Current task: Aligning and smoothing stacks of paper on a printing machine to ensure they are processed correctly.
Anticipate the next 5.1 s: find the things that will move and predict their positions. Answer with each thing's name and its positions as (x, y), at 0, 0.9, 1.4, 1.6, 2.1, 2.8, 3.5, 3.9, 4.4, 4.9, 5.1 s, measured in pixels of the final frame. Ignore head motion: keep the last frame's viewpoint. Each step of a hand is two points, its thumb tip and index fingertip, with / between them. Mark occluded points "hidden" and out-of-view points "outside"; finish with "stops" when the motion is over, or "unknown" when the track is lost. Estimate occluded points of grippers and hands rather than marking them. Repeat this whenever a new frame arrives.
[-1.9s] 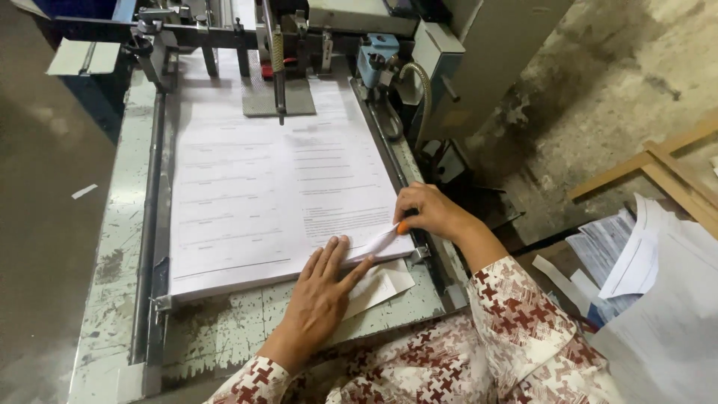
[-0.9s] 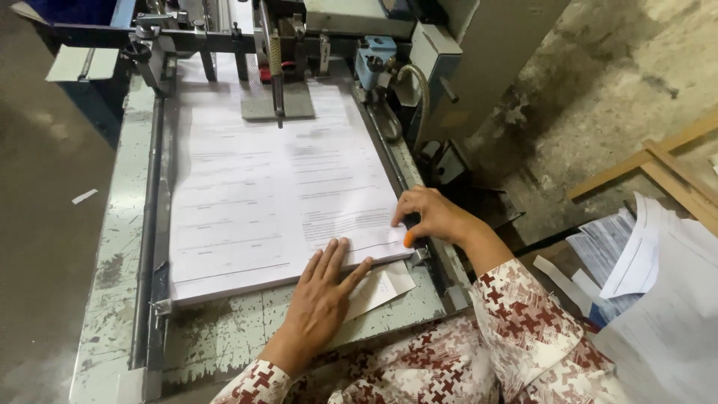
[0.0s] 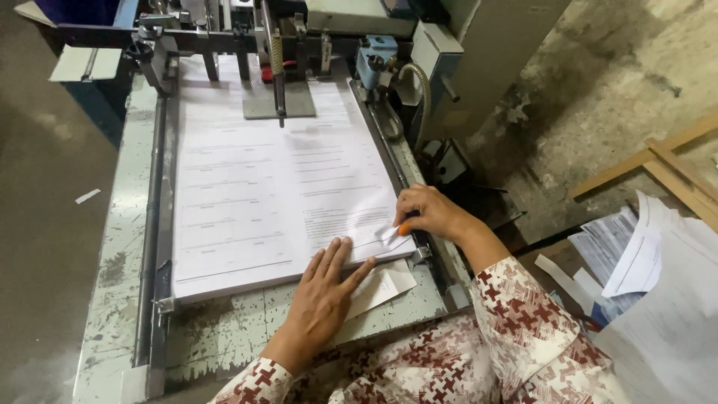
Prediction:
right hand: (396, 237)/(398, 229) (399, 234)/(398, 228) (401, 238)/(399, 229) (402, 235)/(398, 227) (400, 235)/(400, 228) (405, 245)/(395, 227) (401, 239)/(391, 225) (408, 244)/(394, 225) (407, 245)/(392, 223) (401, 234)/(395, 225) (408, 249)/(395, 226)

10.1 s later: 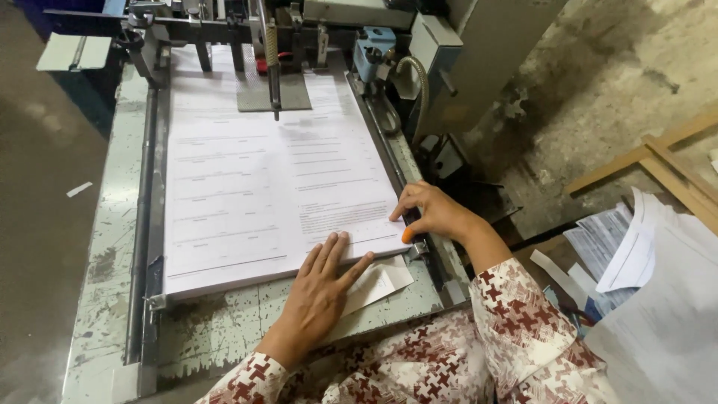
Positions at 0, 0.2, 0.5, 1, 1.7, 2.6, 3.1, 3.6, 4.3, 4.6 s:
right hand: (403, 243)/(391, 222) (394, 230)/(394, 223) (405, 244)/(391, 218) (403, 242)/(391, 219) (399, 240)/(391, 222) (404, 240)/(392, 218) (400, 236)/(390, 217) stops

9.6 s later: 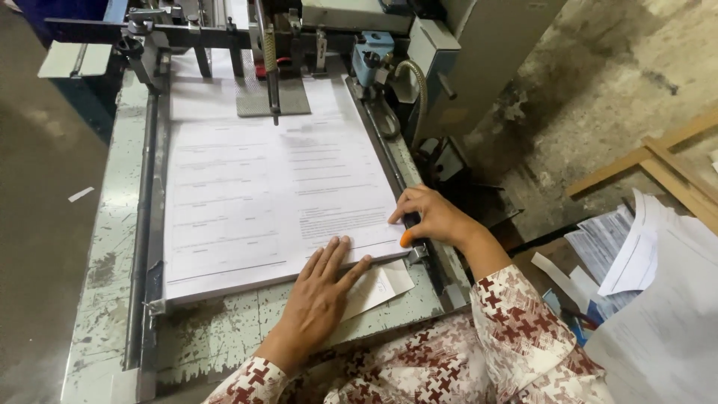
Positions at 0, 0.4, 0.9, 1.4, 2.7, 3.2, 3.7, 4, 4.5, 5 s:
right hand: (402, 246)/(390, 225) (398, 230)/(393, 226) (395, 235)/(394, 230) (397, 241)/(389, 226) (398, 242)/(393, 229) (402, 245)/(386, 226) (403, 247)/(386, 224) (397, 241)/(391, 226) (405, 248)/(392, 226) (407, 248)/(390, 225)

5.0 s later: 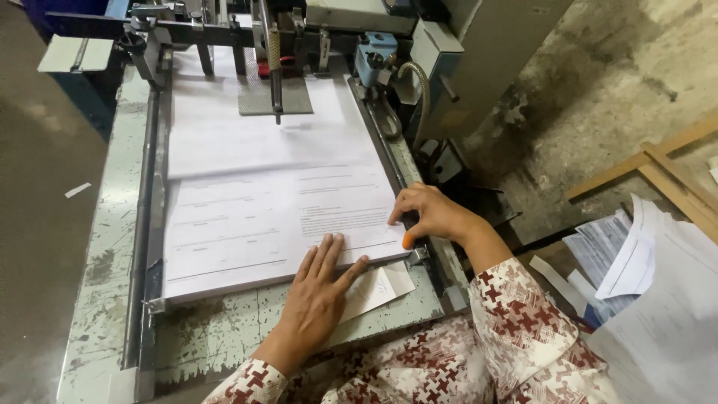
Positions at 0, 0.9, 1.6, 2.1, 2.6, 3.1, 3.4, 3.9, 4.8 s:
right hand: (407, 249)/(391, 226) (395, 235)/(393, 226) (404, 247)/(390, 225) (406, 251)/(390, 227) (401, 243)/(388, 224) stops

